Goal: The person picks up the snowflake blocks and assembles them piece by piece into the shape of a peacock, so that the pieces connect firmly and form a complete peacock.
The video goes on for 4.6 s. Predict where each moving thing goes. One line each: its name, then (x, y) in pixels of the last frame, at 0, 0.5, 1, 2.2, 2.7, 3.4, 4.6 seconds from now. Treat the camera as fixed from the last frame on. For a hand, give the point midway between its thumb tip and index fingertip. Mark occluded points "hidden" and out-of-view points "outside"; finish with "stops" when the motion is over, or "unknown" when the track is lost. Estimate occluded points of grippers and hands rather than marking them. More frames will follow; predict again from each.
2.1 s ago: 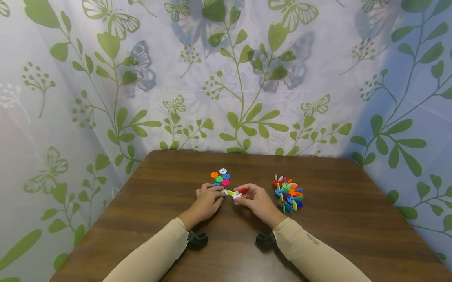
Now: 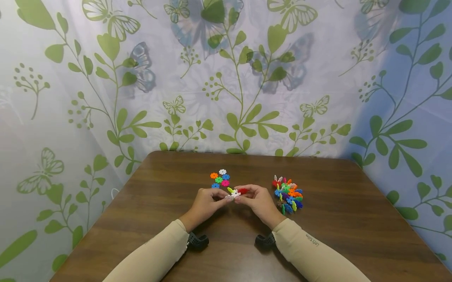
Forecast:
white, red and yellow snowflake block cluster: (235, 193) (234, 192) (234, 192) (234, 191) (234, 191) (234, 195) (218, 180)
white snowflake block: (229, 197) (228, 197) (228, 197) (229, 195) (230, 195) (230, 201) (220, 189)
left hand: (234, 200) (233, 199) (234, 199) (234, 196) (233, 195) (237, 200) (221, 176)

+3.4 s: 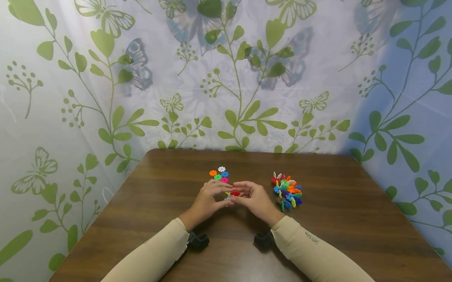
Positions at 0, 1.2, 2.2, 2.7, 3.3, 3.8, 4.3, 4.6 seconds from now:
white, red and yellow snowflake block cluster: (233, 193) (216, 179) (216, 179) (218, 182) (225, 188) stops
white snowflake block: (230, 199) (219, 187) (218, 189) (220, 191) (225, 199) stops
blue snowflake block: hidden hidden (222, 192) (229, 196) (233, 186) (231, 188) stops
left hand: (237, 198) (219, 174) (221, 177) (223, 181) (231, 188) stops
right hand: (235, 192) (232, 187) (224, 193) (229, 198) (237, 184) (236, 186) stops

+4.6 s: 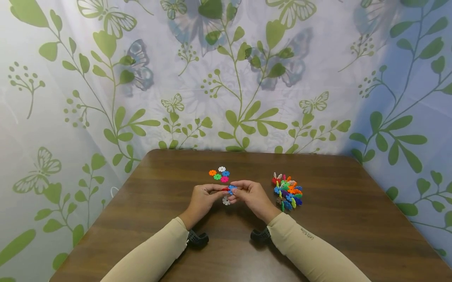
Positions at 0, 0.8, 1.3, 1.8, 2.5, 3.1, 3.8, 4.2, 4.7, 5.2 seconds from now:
white, red and yellow snowflake block cluster: (226, 190) (226, 190) (226, 191) (226, 190) (226, 190) (226, 190) (227, 190) (228, 191) (243, 189) (249, 187)
white snowflake block: (227, 201) (226, 200) (227, 201) (226, 200) (226, 201) (227, 201) (227, 201) (228, 202) (242, 199) (247, 197)
blue snowflake block: (231, 190) (232, 189) (233, 189) (233, 190) (233, 190) (232, 190) (233, 190) (234, 191) (250, 189) (256, 188)
large multicolored snowflake block assembly: (287, 192) (287, 192) (287, 192) (287, 192) (286, 192) (281, 191) (274, 190) (270, 190) (266, 190) (266, 191)
left hand: (231, 191) (231, 189) (231, 190) (231, 190) (231, 191) (231, 191) (231, 191) (233, 191) (250, 189) (255, 187)
right hand: (234, 188) (247, 184) (288, 172) (305, 189) (301, 190) (296, 184) (287, 179) (282, 180) (277, 180) (275, 180)

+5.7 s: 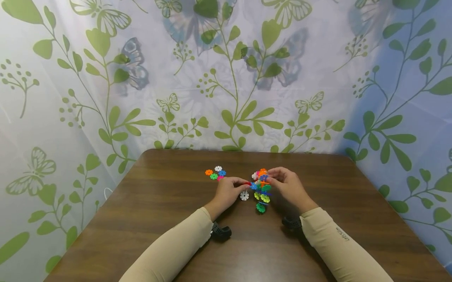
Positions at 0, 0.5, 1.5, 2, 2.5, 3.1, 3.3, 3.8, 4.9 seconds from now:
white, red and yellow snowflake block cluster: (246, 186) (246, 186) (247, 186) (247, 186) (247, 186) (247, 186) (247, 187) (250, 187) (258, 185)
white snowflake block: (244, 196) (244, 196) (246, 197) (246, 197) (245, 197) (246, 198) (246, 198) (249, 198) (253, 192)
large multicolored snowflake block assembly: (262, 190) (261, 189) (262, 191) (263, 192) (262, 192) (262, 193) (262, 193) (264, 193) (269, 195)
right hand: (270, 178) (268, 179) (271, 185) (271, 185) (271, 186) (269, 186) (270, 186) (274, 186) (283, 192)

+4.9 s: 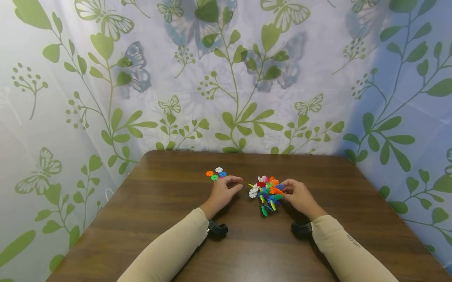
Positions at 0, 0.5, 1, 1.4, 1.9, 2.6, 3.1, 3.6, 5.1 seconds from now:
white, red and yellow snowflake block cluster: (258, 186) (265, 184) stops
white snowflake block: (253, 193) (259, 189) stops
green snowflake block: (214, 177) (214, 177) (214, 177) (214, 177) (214, 177) (214, 177) (213, 179) (224, 180) (225, 176)
pink snowflake block: (221, 179) (221, 179) (221, 179) (221, 179) (221, 179) (220, 180) (225, 191) (230, 183) (228, 183)
left hand: (245, 183) (239, 179) (225, 173) (217, 171) (217, 176) (220, 177) (221, 179) (227, 180) (229, 176)
right hand: (283, 192) (286, 196) (288, 195) (291, 176) (249, 167) (224, 184) (227, 192) (232, 181) (232, 179)

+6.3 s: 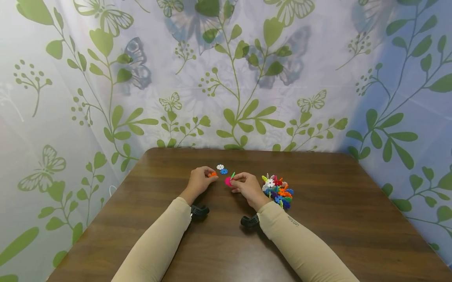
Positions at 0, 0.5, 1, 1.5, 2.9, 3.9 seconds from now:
orange snowflake block: (213, 175) (223, 179) (224, 179) (223, 180) (227, 178) (229, 171)
left hand: (219, 176) (229, 181) (229, 180) (229, 180) (225, 171) (227, 178)

